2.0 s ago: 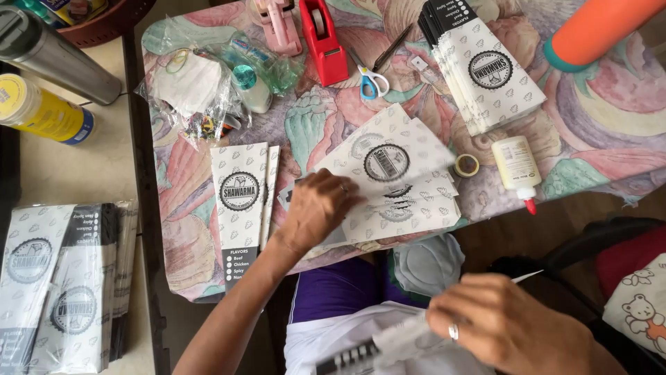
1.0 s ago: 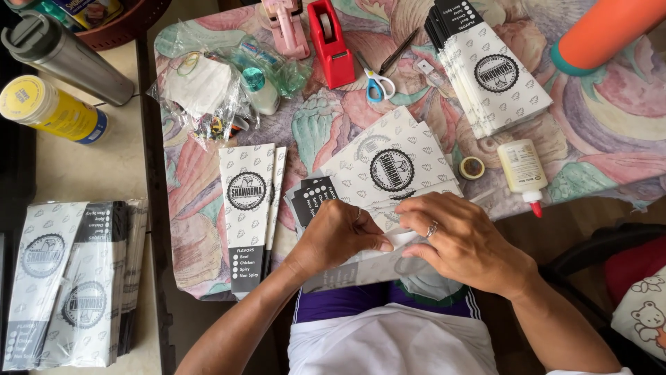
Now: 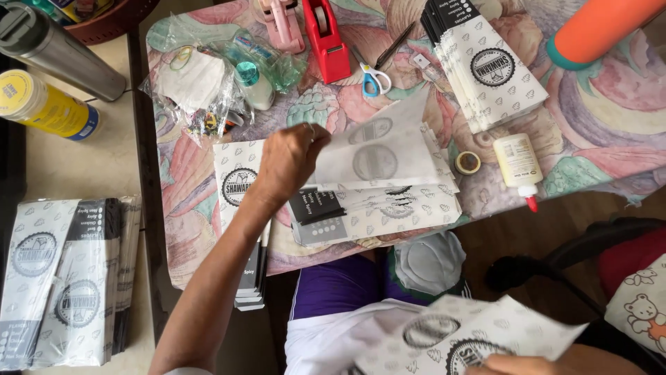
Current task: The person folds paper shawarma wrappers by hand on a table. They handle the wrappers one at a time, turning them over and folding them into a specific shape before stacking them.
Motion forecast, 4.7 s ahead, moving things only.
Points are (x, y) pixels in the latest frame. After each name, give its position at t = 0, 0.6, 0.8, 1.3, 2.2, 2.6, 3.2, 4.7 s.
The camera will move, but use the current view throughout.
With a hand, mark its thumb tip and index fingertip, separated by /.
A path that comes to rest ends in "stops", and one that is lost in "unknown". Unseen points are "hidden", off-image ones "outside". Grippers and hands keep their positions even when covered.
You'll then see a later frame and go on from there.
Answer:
bunch of nested shawarma wrappers: (458, 342) (421, 145) (377, 187) (379, 183) (378, 188) (378, 188) (378, 188) hidden
bunch of nested shawarma wrappers: (237, 200) (237, 200) (237, 200) (237, 200) (237, 200) (241, 205) (211, 179) (436, 313)
left hand: (326, 137)/(324, 144) (356, 226)/(346, 218) (350, 242)/(333, 243) (330, 220)/(340, 164) (363, 214)/(352, 172) (273, 227)/(238, 210) (219, 207)/(209, 202) (373, 205)/(355, 201)
right hand: outside/(479, 369) (435, 152)/(403, 154) (381, 212)/(383, 201) (425, 207)/(369, 154) (397, 208)/(389, 156) (409, 202)/(403, 145) (418, 186)/(406, 137) (466, 321)/(455, 313)

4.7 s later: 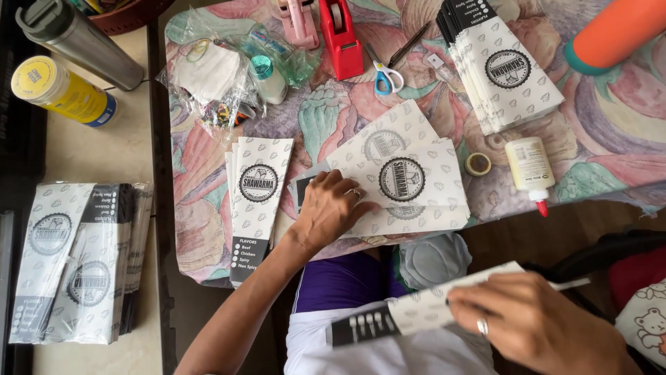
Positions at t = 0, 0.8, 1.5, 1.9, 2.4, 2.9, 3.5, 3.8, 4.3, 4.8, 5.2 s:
bunch of nested shawarma wrappers: (437, 307) (390, 257) (451, 324) (430, 278) (398, 254) (397, 244) (448, 331) (429, 300) (408, 256) (391, 261) (404, 273)
left hand: (379, 200)/(362, 195) (385, 249)/(379, 245) (338, 145)/(335, 146) (364, 194)/(356, 182) (392, 247)/(385, 245) (383, 233)/(379, 230) (349, 160)/(355, 165) (372, 203)/(366, 181) (392, 260)/(384, 261) (386, 254)/(382, 249) (356, 176)/(353, 181)
right hand: (467, 319)/(457, 310) (407, 241)/(407, 234) (446, 357)/(453, 353) (450, 280)/(440, 286) (407, 243)/(413, 235) (409, 236)/(418, 232) (469, 357)/(462, 341) (457, 296)/(446, 311) (421, 245)/(426, 252) (408, 248)/(409, 237) (416, 303)/(423, 299)

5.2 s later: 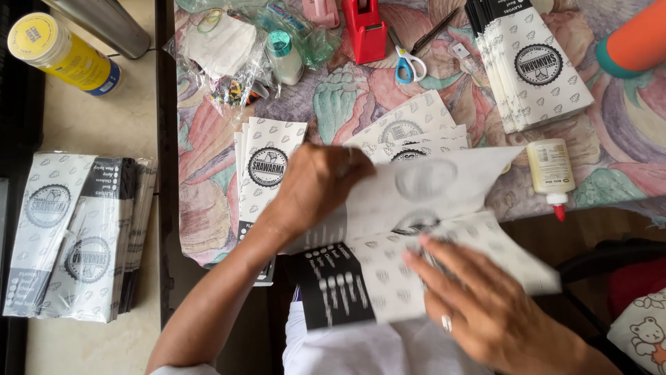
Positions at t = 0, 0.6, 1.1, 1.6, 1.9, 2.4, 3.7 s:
bunch of nested shawarma wrappers: (421, 273) (431, 291) (412, 250) (410, 251) (407, 290) (443, 291) (461, 303)
printed shawarma wrapper: (401, 195) (397, 169) (396, 171) (396, 171) hidden hidden hidden
printed shawarma wrapper: hidden hidden hidden hidden (401, 195) (400, 161) hidden
left hand: (374, 169)/(370, 173) (391, 196)/(376, 185) (400, 243)/(397, 244) (401, 240)/(394, 236) (375, 156)/(367, 162) (385, 187)/(374, 179) (371, 134)/(369, 132)
right hand: (431, 304)/(437, 300) (459, 288)/(454, 296) (420, 248)/(423, 236) (422, 241)/(436, 247) (413, 328)/(422, 329) (466, 291)/(453, 289) (473, 365)/(471, 335)

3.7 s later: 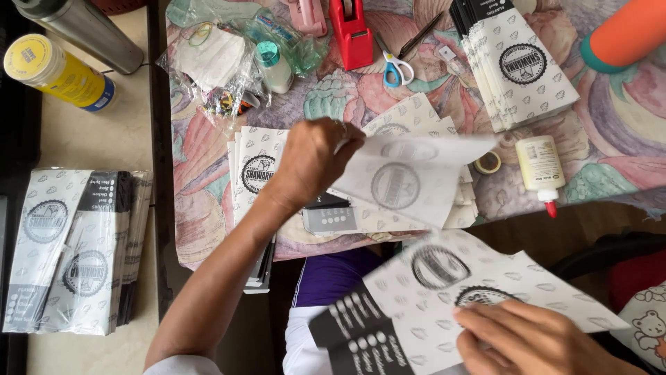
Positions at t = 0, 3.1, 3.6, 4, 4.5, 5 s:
bunch of nested shawarma wrappers: (453, 307) (397, 186) (397, 186) (397, 186) (397, 186) hidden
bunch of nested shawarma wrappers: (257, 185) (257, 185) (252, 190) (294, 143) (402, 244) (409, 224)
left hand: (361, 141)/(359, 139) (280, 210)/(249, 197) (249, 202)/(256, 206) (290, 178)/(277, 207) (391, 222)/(377, 221) (394, 197)/(384, 196)
right hand: (466, 370)/(464, 339) (447, 216)/(442, 156) (445, 229)/(432, 166) (423, 200)/(420, 169) (411, 221)/(417, 196) (427, 216)/(439, 204)

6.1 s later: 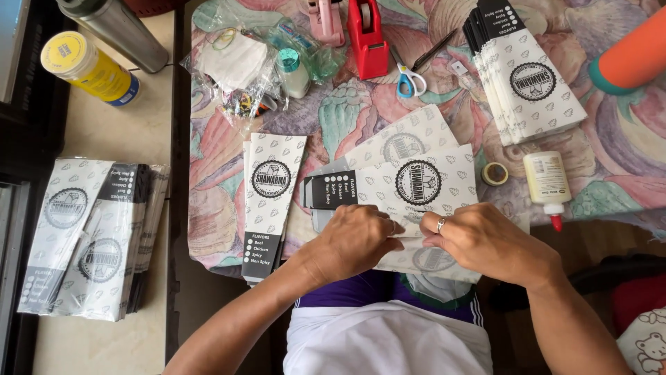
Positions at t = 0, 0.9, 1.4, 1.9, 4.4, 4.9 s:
bunch of nested shawarma wrappers: (416, 250) (420, 239) (444, 339) (411, 258) (439, 258) (398, 259)
printed shawarma wrapper: hidden (426, 204) (406, 177) (398, 182) hidden hidden
left hand: (401, 245)/(401, 230) (387, 201)/(388, 206) (370, 163)/(370, 169) (398, 252)/(392, 249) (424, 243)/(415, 234) (396, 248)/(387, 237)
right hand: (428, 236)/(439, 235) (425, 254)/(432, 248) (467, 345)/(463, 345) (422, 245)/(436, 249) (475, 233)/(474, 224) (413, 258)/(413, 239)

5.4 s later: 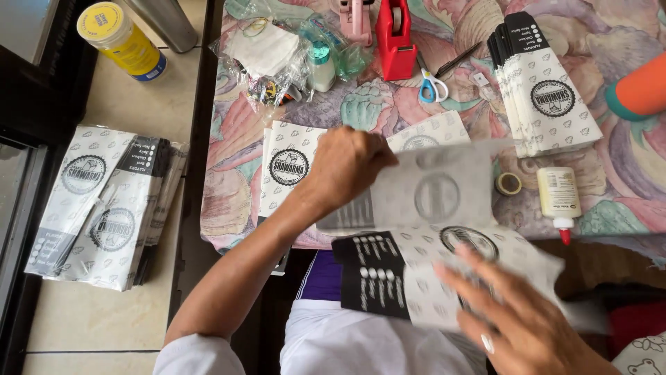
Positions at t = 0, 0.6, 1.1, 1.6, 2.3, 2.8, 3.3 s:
bunch of nested shawarma wrappers: (453, 279) (445, 296) (421, 254) (414, 266) (419, 276) (428, 273) (436, 271)
left hand: (395, 156)/(384, 168) (403, 204)/(398, 172) (408, 235)/(407, 235) (422, 241)/(398, 240) (426, 254)/(419, 263) (409, 112)/(419, 109) (385, 119)/(390, 111)
right hand: (458, 316)/(453, 290) (475, 272)/(482, 285) (433, 241)/(447, 235) (425, 247)/(439, 236) (437, 258)/(443, 258) unknown

